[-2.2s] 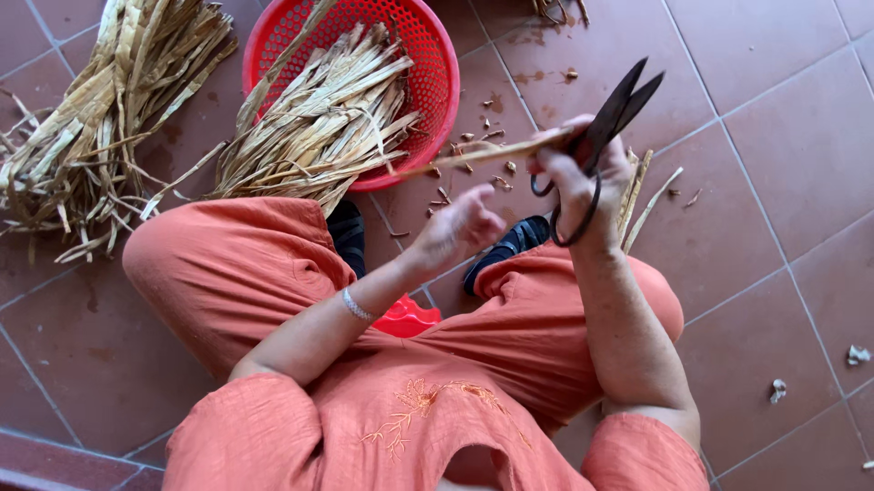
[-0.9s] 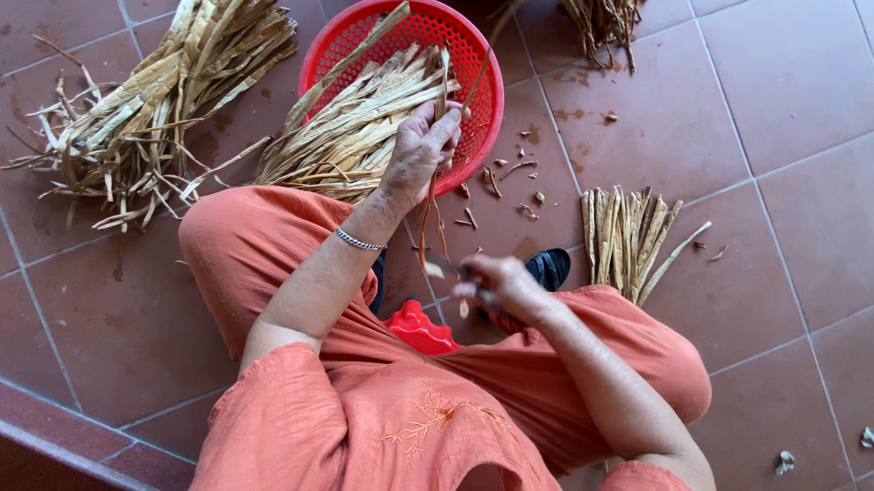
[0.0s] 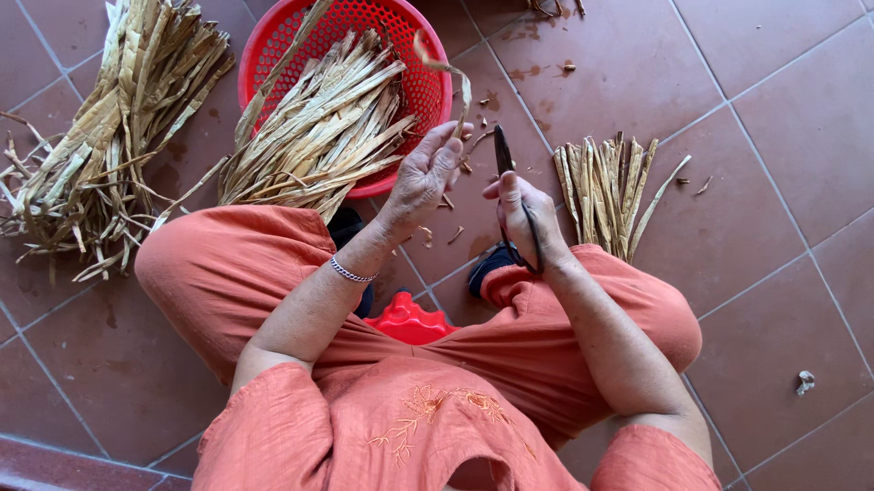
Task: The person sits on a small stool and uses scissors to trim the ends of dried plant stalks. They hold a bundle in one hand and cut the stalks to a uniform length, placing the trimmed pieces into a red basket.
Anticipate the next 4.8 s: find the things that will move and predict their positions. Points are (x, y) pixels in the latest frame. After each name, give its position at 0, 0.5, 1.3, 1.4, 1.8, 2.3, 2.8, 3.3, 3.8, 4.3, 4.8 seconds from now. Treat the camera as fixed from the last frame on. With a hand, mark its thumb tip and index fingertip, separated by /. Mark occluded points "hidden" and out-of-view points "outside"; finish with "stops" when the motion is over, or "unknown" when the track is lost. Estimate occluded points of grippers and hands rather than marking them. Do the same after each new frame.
black metal scissors: (511, 191) (518, 187) (523, 178) (514, 175) (511, 163) (754, 186) (623, 344) (604, 366) (573, 385) (645, 251) (484, 110)
single dried stalk: (462, 109) (477, 174) (446, 130) (469, 143) (493, 162) (702, 140) (624, 348) hidden hidden hidden hidden
bundle of dried stalks: hidden hidden hidden hidden hidden hidden hidden hidden (341, 159) (363, 128) (369, 157)
left hand: (459, 150)/(467, 129) (445, 185)/(455, 191) (432, 139)/(451, 109) (442, 149)/(469, 119) (475, 182)/(480, 127) (405, 154)/(411, 134) (379, 177)/(374, 157) (320, 133)/(315, 122) (366, 158)/(364, 149) (375, 128)/(372, 117) (369, 166)/(379, 175)
right hand: (510, 176)/(488, 196) (529, 178)/(494, 172) (487, 191)/(496, 172) (481, 187)/(490, 168) (492, 170)/(489, 164) (740, 152)/(732, 147) (640, 318)/(642, 313) (624, 330)/(601, 327) (554, 338)/(554, 351) (636, 237)/(627, 235) (470, 98)/(474, 86)

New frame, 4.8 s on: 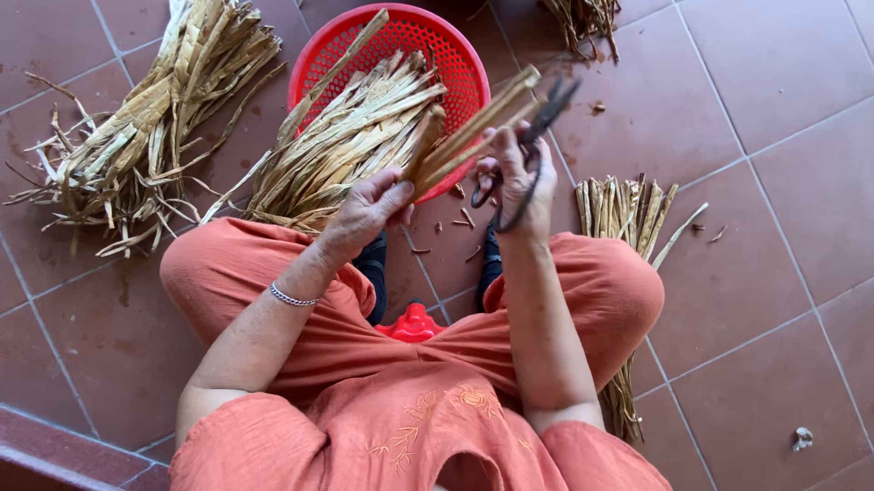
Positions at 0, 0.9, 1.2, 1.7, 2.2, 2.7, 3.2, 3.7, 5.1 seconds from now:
black metal scissors: (526, 147) (481, 168) (475, 173) (473, 178) (491, 176) (466, 191) (467, 187) (474, 189) (503, 189)
bundle of dried stalks: (410, 177) (390, 169) (389, 174) (396, 176) (403, 182) (405, 179) (400, 178) (399, 180) (388, 188)
left hand: (407, 185)/(415, 194) (418, 167)/(422, 162) (419, 176)/(419, 168) (423, 179)/(425, 176) (427, 181)/(422, 167) (422, 175)/(425, 177) (424, 177)/(423, 178) (424, 183)/(423, 186) (415, 187)/(412, 193)
right hand: (515, 135)/(518, 124) (484, 162)/(463, 149) (473, 170)/(456, 164) (470, 176)/(457, 164) (490, 172)/(468, 176) (459, 186)/(454, 179) (461, 186)/(453, 192) (470, 185)/(458, 191) (533, 175)/(487, 193)

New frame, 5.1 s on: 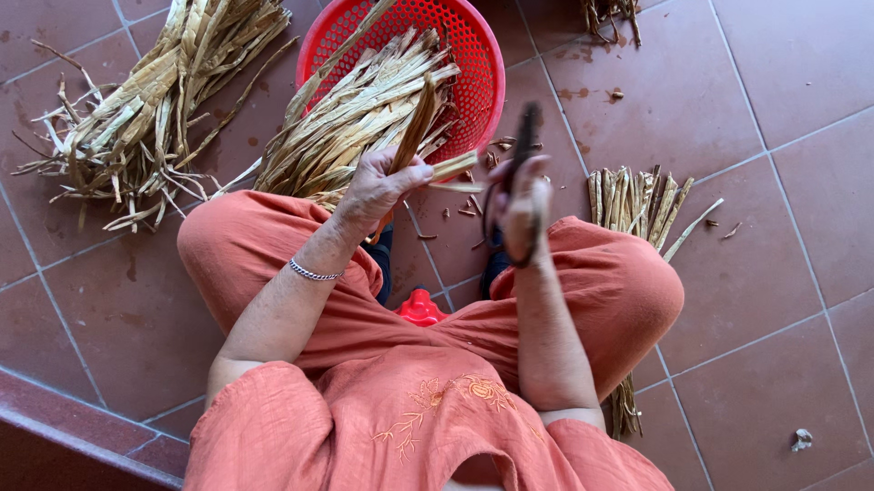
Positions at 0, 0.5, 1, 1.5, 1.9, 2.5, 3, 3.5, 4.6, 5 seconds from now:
black metal scissors: (518, 175) (502, 183) (497, 186) (489, 194) (525, 177) (514, 194) (495, 188) (497, 176) (501, 181) (528, 178)
bundle of dried stalks: (399, 170) (419, 179) (416, 182) (398, 185) (387, 182) (341, 62) (371, 59) (418, 127) (435, 156) (419, 144)
left hand: (427, 170)/(424, 176) (436, 165)/(441, 173) (436, 168)/(439, 185) (420, 165)/(414, 186) (408, 157)/(408, 177) (368, 21)/(368, 26) (400, 32)/outside (459, 124)/(468, 113) (467, 151)/(470, 165) (451, 127)/(452, 133)
right hand: (550, 161)/(501, 178) (487, 179)/(494, 165) (490, 181)/(486, 187) (489, 191)/(473, 184) (554, 170)/(501, 187) (514, 171)/(496, 171) (483, 172)/(481, 167) (488, 163)/(486, 144) (497, 181)/(487, 171) (534, 172)/(504, 174)

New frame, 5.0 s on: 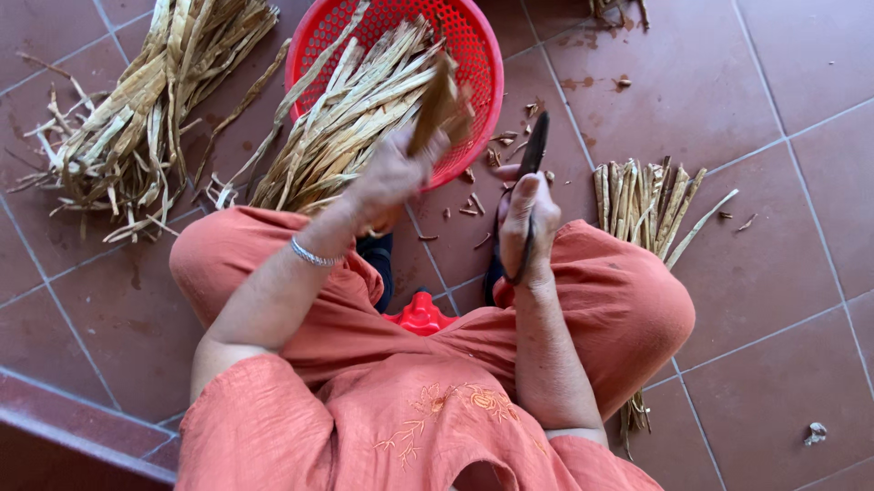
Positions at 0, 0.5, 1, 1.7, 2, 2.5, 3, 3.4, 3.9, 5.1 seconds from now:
black metal scissors: (526, 184) (501, 183) (492, 186) (476, 182) (491, 182) (512, 193) (502, 193) (504, 192) (533, 187) (514, 173)
bundle of dried stalks: (412, 150) (311, 81) (334, 69) (367, 55) (415, 123) (436, 143) (437, 138) (440, 148) (403, 117) (385, 88)
left hand: (444, 131)/(447, 136) (328, 57)/(320, 52) (360, 43)/(349, 31) (419, 36)/(417, 34) (453, 129)/(456, 126) (467, 151)/(475, 156) (468, 144)/(477, 125) (474, 162)/(483, 143) (438, 122)/(431, 75) (408, 84)/(409, 58)
right hand: (531, 180)/(501, 179) (494, 177)/(480, 177) (485, 181)/(474, 183) (471, 172)/(461, 162) (494, 176)/(473, 156) (528, 189)/(492, 184) (500, 189)/(484, 170) (499, 185)/(488, 171) (555, 179)/(510, 174) (516, 158)/(492, 157)

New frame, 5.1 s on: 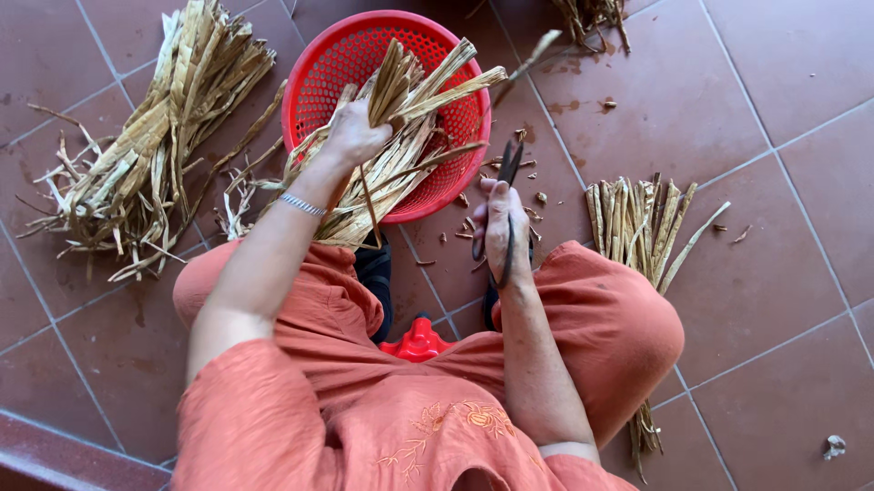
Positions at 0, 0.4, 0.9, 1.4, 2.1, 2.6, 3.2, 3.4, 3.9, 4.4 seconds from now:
black metal scissors: (503, 198) (503, 193) (501, 190) (468, 193) (466, 202) (474, 190) (458, 213) (459, 215) (475, 200) (493, 190)
bundle of dried stalks: (376, 123) (399, 190) (413, 199) (419, 177) (400, 171) (400, 174) (404, 174) (405, 177) (410, 182) (413, 181)
left hand: (397, 118)/(397, 93) (399, 207)/(412, 177) (415, 204)/(418, 182) (449, 190)/(451, 156) (429, 187)/(436, 156) (426, 185)/(427, 154) (431, 177)/(435, 149) (435, 180)/(440, 153) (438, 184)/(444, 162) (440, 191)/(444, 166)
right hand: (503, 183)/(481, 183) (494, 172)/(491, 159) (465, 181)/(475, 159) (430, 197)/(449, 165) (457, 198)/(447, 175) (467, 192)/(457, 173) (439, 203)/(452, 172) (447, 206)/(454, 175) (468, 193)/(456, 191) (463, 186)/(469, 185)

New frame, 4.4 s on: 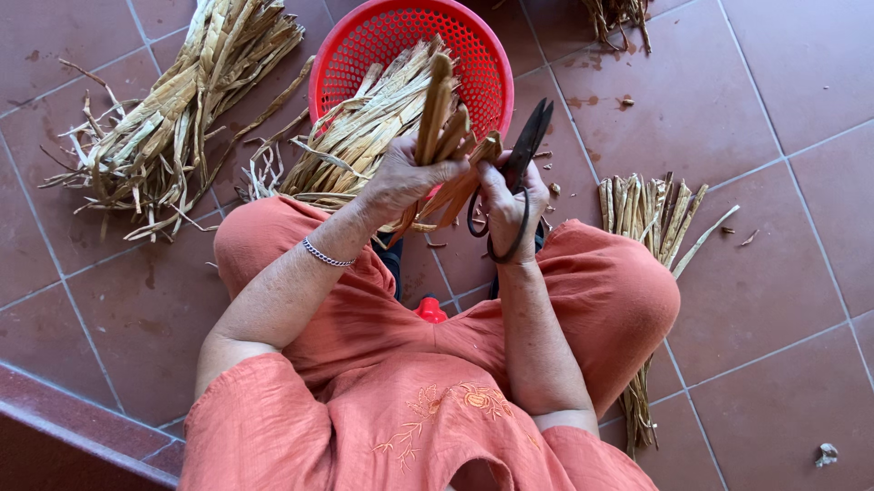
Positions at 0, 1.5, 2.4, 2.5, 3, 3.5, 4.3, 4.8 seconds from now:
black metal scissors: (515, 170) (519, 168) (544, 159) (528, 160) (517, 152) (758, 188) (651, 176) (655, 223)
bundle of dried stalks: (437, 157) (454, 169) (447, 160) (446, 158) (459, 166) (540, 157) (477, 145) (476, 202)
left hand: (463, 168)/(468, 144) (478, 194)/(488, 174) (465, 175)/(466, 140) (468, 169)/(462, 122) (478, 177)/(471, 112) (368, 136)/(366, 140) (445, 226)/(460, 215) (337, 119)/(360, 119)
right hand: (486, 164)/(492, 164) (496, 162)/(492, 159) (503, 167)/(527, 134) (493, 168)/(514, 132) (480, 154)/(502, 129) (745, 146)/(757, 125) (639, 145)/(636, 137) (634, 211)/(654, 188)

